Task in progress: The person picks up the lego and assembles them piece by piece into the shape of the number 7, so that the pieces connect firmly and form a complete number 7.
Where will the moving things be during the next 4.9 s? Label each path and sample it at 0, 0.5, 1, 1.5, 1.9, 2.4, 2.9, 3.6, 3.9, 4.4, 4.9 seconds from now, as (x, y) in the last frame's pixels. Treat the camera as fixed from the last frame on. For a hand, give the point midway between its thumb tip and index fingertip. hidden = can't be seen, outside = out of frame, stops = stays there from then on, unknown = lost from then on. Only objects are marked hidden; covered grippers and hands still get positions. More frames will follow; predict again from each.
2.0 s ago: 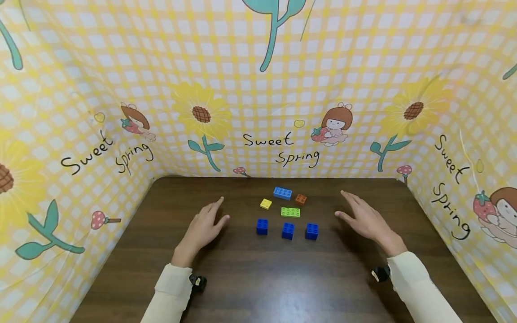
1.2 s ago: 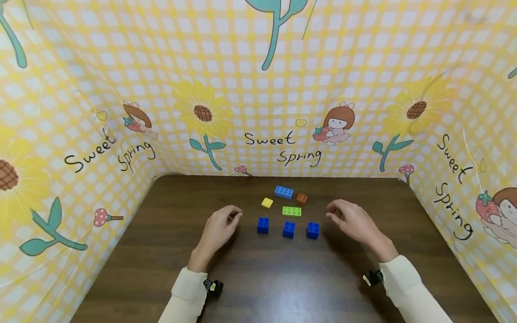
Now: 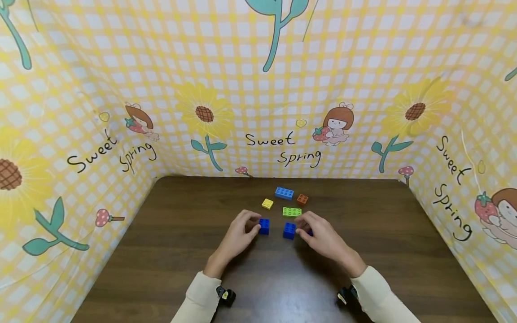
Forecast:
dark blue square brick: (264, 226) (264, 226) (266, 230) (272, 234) (275, 235) stops
dark blue square brick: (289, 231) (289, 230) (287, 230) (289, 231) (290, 231) (291, 230) (290, 225) (285, 221) (282, 222) (278, 224) (276, 227)
left hand: (252, 220) (256, 222) (260, 229) (266, 232) stops
right hand: (286, 226) (278, 226) (275, 229) (278, 229) (280, 228) (280, 226) (280, 223) (273, 220) (270, 222) (267, 223) (265, 226)

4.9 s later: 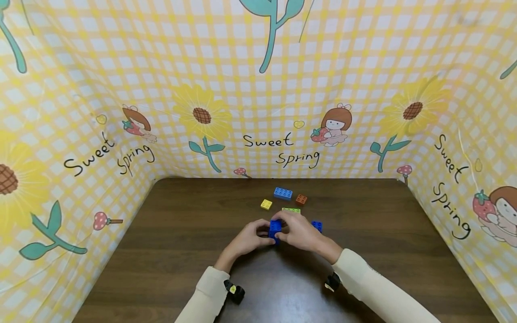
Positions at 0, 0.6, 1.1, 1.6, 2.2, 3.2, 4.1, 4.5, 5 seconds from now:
right hand: (264, 227) (263, 228) (264, 228) (263, 228) (264, 229) (262, 228) (277, 222) (297, 217) (308, 220)

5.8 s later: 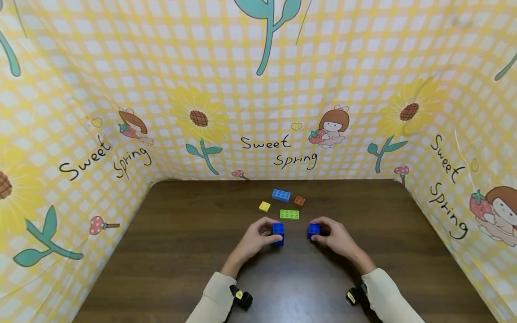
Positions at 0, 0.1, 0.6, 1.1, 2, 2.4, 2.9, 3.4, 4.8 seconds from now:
dark blue square brick: (313, 231) (313, 231) (313, 231) (313, 231) (312, 227) (310, 224) (304, 220) (297, 220) (281, 222)
right hand: (302, 229) (301, 229) (301, 229) (301, 229) (300, 225) (297, 222) (292, 219) (284, 218) (269, 221)

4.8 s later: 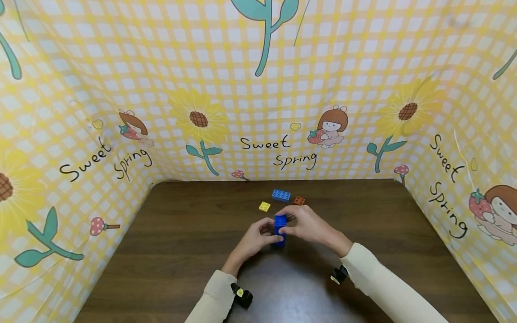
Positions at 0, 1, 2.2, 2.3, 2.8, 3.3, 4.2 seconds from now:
dark blue square brick: (279, 243) (279, 243) (279, 242) (280, 243) (288, 244) stops
dark blue square brick: (279, 233) (279, 233) (280, 234) (280, 234) (289, 235) stops
dark blue square brick: (280, 223) (280, 222) (280, 223) (281, 223) (290, 224) stops
left hand: (273, 229) (274, 229) (273, 229) (273, 229) (271, 226) (272, 208) (283, 209)
right hand: (269, 221) (269, 222) (268, 222) (269, 223) (278, 225) stops

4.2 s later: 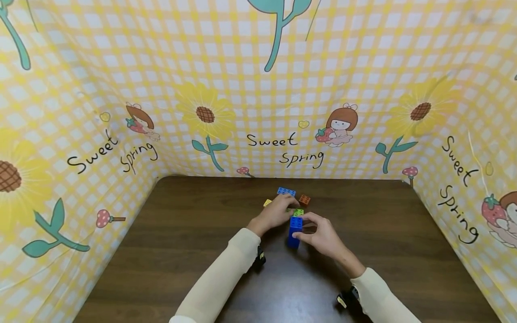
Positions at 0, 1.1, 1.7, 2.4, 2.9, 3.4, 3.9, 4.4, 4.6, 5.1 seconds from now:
lime green lego plate: (296, 213) (295, 214) (291, 210) (286, 204) (282, 201) (282, 203) (284, 207) (287, 216) stops
left hand: (288, 208) (286, 214) (286, 209) (282, 205) (279, 201) (280, 202) (283, 206) (286, 215) stops

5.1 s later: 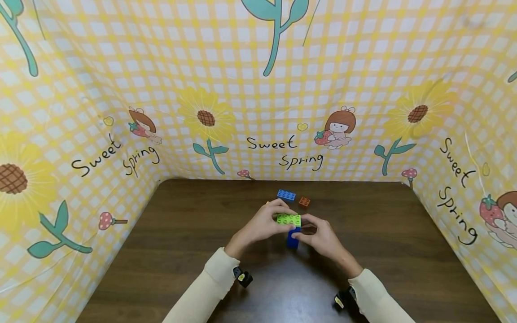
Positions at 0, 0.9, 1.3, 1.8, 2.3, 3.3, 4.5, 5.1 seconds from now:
dark blue square brick: (293, 245) (292, 245) (293, 244) (292, 244) (293, 244) (319, 236) (329, 234) (329, 234)
dark blue square brick: (294, 236) (293, 236) (294, 236) (293, 235) (294, 236) (320, 229) (332, 227) (332, 227)
dark blue square brick: (295, 229) (295, 229) (295, 229) (295, 229) (295, 229) (322, 222) (334, 219) (334, 219)
lime green lego plate: (288, 220) (289, 220) (289, 219) (289, 220) (289, 219) (319, 212) (331, 210) (331, 210)
left hand: (287, 220) (287, 220) (288, 221) (288, 221) (287, 221) (270, 226) (261, 222) (258, 208)
right hand: (283, 227) (283, 226) (284, 227) (284, 226) (284, 226) (312, 217) (329, 204) (274, 221)

